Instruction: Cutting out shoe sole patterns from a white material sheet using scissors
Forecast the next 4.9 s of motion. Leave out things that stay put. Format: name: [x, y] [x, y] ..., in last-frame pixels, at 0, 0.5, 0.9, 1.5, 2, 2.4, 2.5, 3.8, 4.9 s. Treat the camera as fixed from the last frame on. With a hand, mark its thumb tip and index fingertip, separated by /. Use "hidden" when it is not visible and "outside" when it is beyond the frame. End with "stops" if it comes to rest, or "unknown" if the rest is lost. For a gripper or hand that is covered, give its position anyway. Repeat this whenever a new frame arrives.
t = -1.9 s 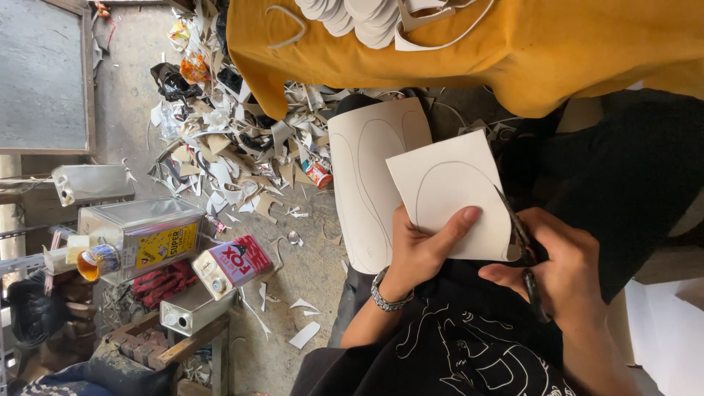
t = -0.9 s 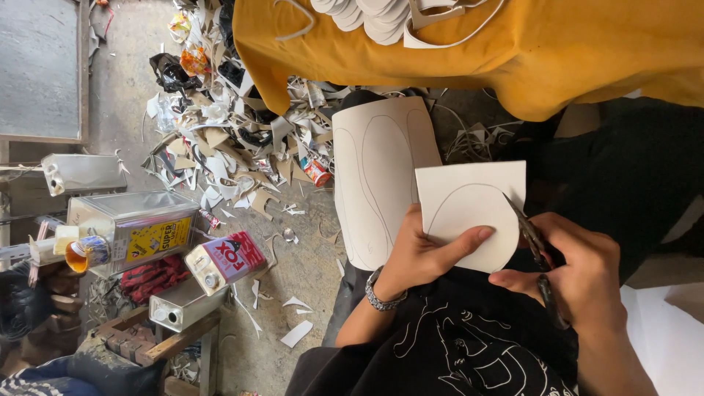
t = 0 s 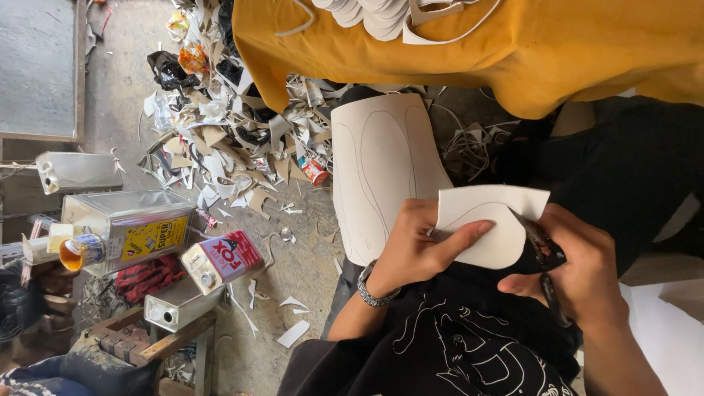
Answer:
white sole pattern piece: [488, 224] [479, 230] [472, 234] [451, 256] [445, 218] [442, 224] [440, 222] [431, 208] [435, 199]
dark metal scissors: [544, 255] [542, 252] [547, 255] [550, 245] [533, 243] [531, 250] [534, 251] [547, 258] [550, 248]
left hand: [487, 227]/[474, 237] [482, 232]/[465, 240] [480, 235]/[432, 239] [425, 239]/[448, 223] [495, 214]/[509, 252] [494, 229]/[495, 260] [494, 230]/[492, 261] [483, 240]/[485, 248] [488, 240]/[484, 254]
right hand: [498, 284]/[530, 242] [493, 291]/[519, 227] [500, 295]/[544, 251] [501, 269]/[548, 244] [491, 268]/[518, 233] [490, 278]/[513, 243] [491, 280]/[516, 242] [499, 293]/[538, 240] [499, 285]/[552, 244]

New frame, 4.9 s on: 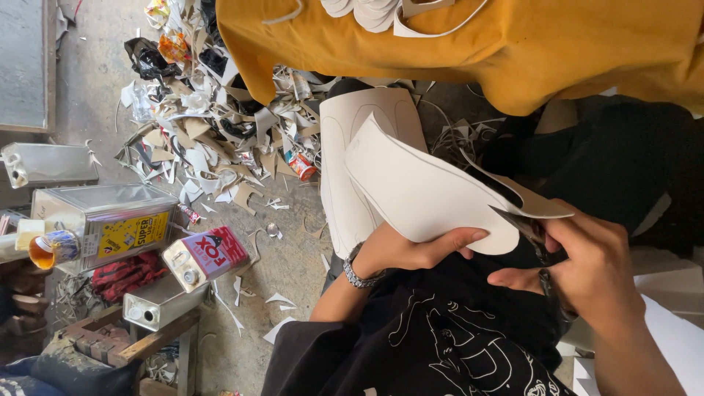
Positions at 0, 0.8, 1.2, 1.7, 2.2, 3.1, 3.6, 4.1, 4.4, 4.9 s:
white sole pattern piece: [427, 196] [421, 185] [424, 184] [425, 182] [424, 177] [436, 175] [428, 177] [436, 182] [445, 178] [458, 179]
dark metal scissors: [539, 244] [541, 246] [542, 248] [534, 249] [530, 247] [532, 249] [523, 245] [521, 242] [523, 238] [531, 237]
left hand: [479, 237]/[475, 250] [466, 213]/[454, 233] [472, 221]/[470, 230] [460, 208]/[437, 237] [472, 215]/[463, 231] [474, 222]/[470, 212] [451, 195]/[425, 237] [458, 200]/[426, 237] [464, 203]/[431, 236] [477, 211]/[449, 237]
right hand: [489, 281]/[541, 241] [491, 277]/[532, 234] [492, 280]/[522, 220] [487, 279]/[525, 243] [483, 279]/[521, 239] [479, 275]/[522, 240] [470, 276]/[512, 237] [468, 273]/[511, 231] [470, 267]/[520, 231] [476, 271]/[521, 229]

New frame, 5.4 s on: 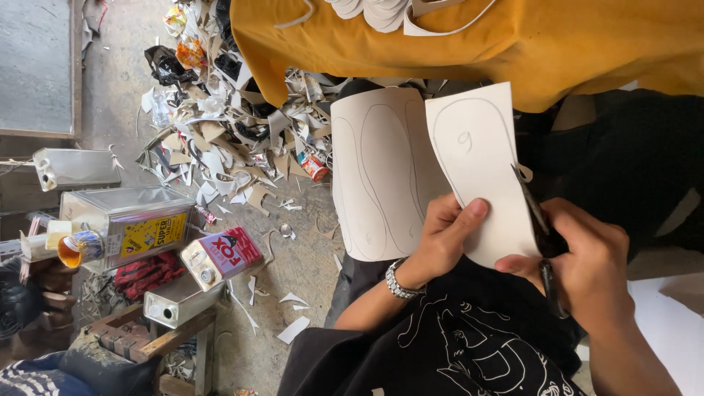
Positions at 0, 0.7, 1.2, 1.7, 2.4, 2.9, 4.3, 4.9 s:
white sole pattern piece: [484, 176] [481, 172] [485, 187] [487, 197] [487, 205] [492, 207] [478, 240] [463, 238]
dark metal scissors: [541, 231] [540, 229] [539, 230] [539, 232] [535, 237] [541, 234] [554, 252] [551, 244]
left hand: [478, 204]/[497, 199] [481, 180]/[479, 185] [485, 196]/[483, 193] [487, 207]/[488, 199] [484, 197]/[482, 205] [491, 206]/[490, 206] [499, 239]/[507, 229] [428, 226]/[445, 241]
right hand: [495, 264]/[540, 236] [488, 259]/[538, 228] [488, 259]/[538, 233] [489, 261]/[535, 234] [484, 264]/[531, 230] [487, 265]/[540, 236] [502, 285]/[542, 235] [500, 275]/[561, 247]

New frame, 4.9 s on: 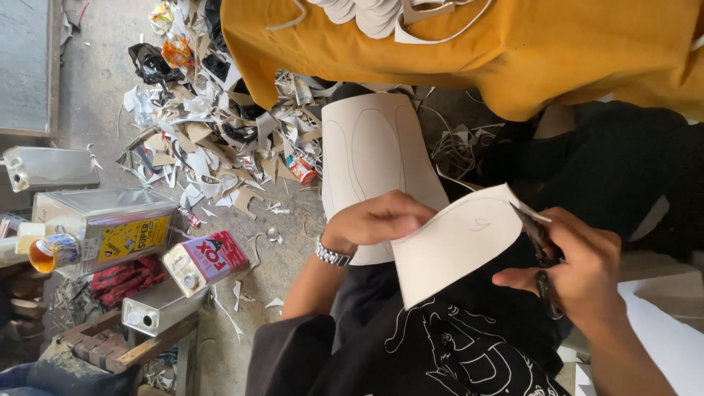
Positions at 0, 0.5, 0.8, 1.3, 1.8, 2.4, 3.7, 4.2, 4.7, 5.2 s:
white sole pattern piece: [456, 242] [444, 214] [428, 231] [418, 232] [412, 224] [411, 210] [399, 183] [401, 175] [406, 174] [420, 178]
dark metal scissors: [540, 249] [518, 242] [522, 250] [528, 258] [537, 256] [536, 258] [525, 243] [519, 241] [515, 239] [514, 242]
left hand: [422, 230]/[438, 245] [490, 208]/[498, 236] [501, 218]/[494, 248] [497, 230]/[482, 248] [487, 246]/[499, 231] [489, 235]/[499, 225] [470, 234]/[468, 229] [457, 215]/[459, 197] [462, 218]/[465, 201] [428, 199]/[416, 229]
right hand: [491, 279]/[549, 251] [474, 266]/[507, 223] [480, 273]/[511, 237] [480, 282]/[513, 232] [485, 284]/[535, 250] [492, 296]/[532, 247] [479, 283]/[534, 243] [472, 277]/[533, 248] [468, 271]/[519, 236] [467, 273]/[513, 242]

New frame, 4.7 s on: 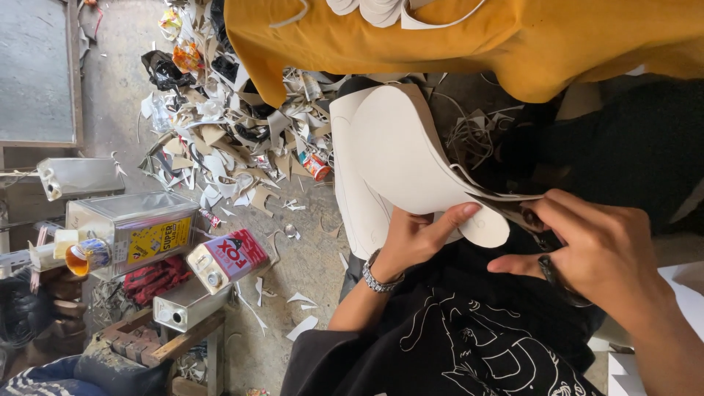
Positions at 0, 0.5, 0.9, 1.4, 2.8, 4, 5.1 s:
white sole pattern piece: [416, 167] [430, 170] [410, 166] [415, 173] [454, 165] [427, 176] [444, 206]
dark metal scissors: [533, 229] [532, 232] [527, 236] [525, 238] [521, 249] [515, 256] [511, 259]
left hand: [475, 210]/[479, 192] [439, 192]/[428, 223] [446, 194]/[434, 236] [453, 201]/[437, 241] [453, 200]/[423, 232] [446, 210]/[425, 249] [467, 232]/[426, 263]
right hand: [484, 264]/[538, 225] [483, 266]/[531, 232] [474, 265]/[518, 219] [474, 276]/[513, 225] [490, 300]/[508, 249] [480, 301]/[508, 262] [518, 252]/[496, 256]

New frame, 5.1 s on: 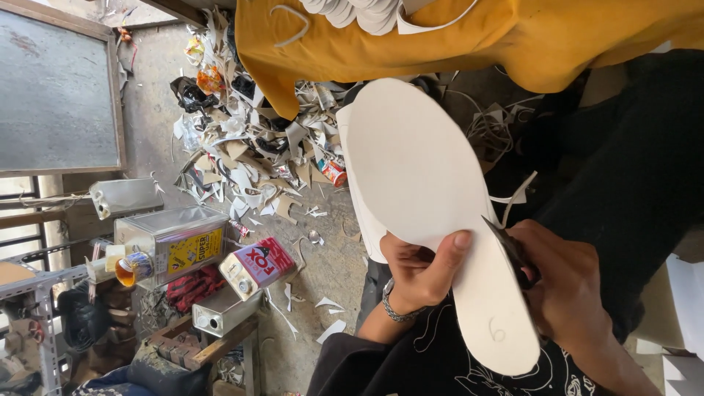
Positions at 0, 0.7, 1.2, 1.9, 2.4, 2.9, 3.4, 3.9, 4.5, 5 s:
white sole pattern piece: [442, 209] [447, 215] [452, 215] [459, 214] [454, 218] [454, 218] [443, 207] [445, 213] [449, 209] [458, 210]
dark metal scissors: [517, 260] [524, 265] [523, 272] [532, 266] [533, 267] [531, 262] [526, 265] [523, 263] [526, 257] [528, 259]
left hand: [466, 234]/[429, 266] [481, 237]/[430, 266] [485, 239]/[463, 268] [492, 236]/[490, 232] [475, 218]/[465, 248] [474, 219]/[459, 254] [465, 210]/[456, 241] [463, 212]/[463, 230] [472, 215]/[464, 242] [478, 216]/[473, 236]
right hand: [522, 252]/[504, 256] [511, 249]/[503, 256] [506, 252]/[501, 260] [517, 253]/[527, 268] [505, 250]/[511, 252] [483, 278]/[515, 261] [481, 314]/[497, 247] [488, 311]/[514, 271] [489, 306]/[515, 267] [489, 305]/[515, 264]

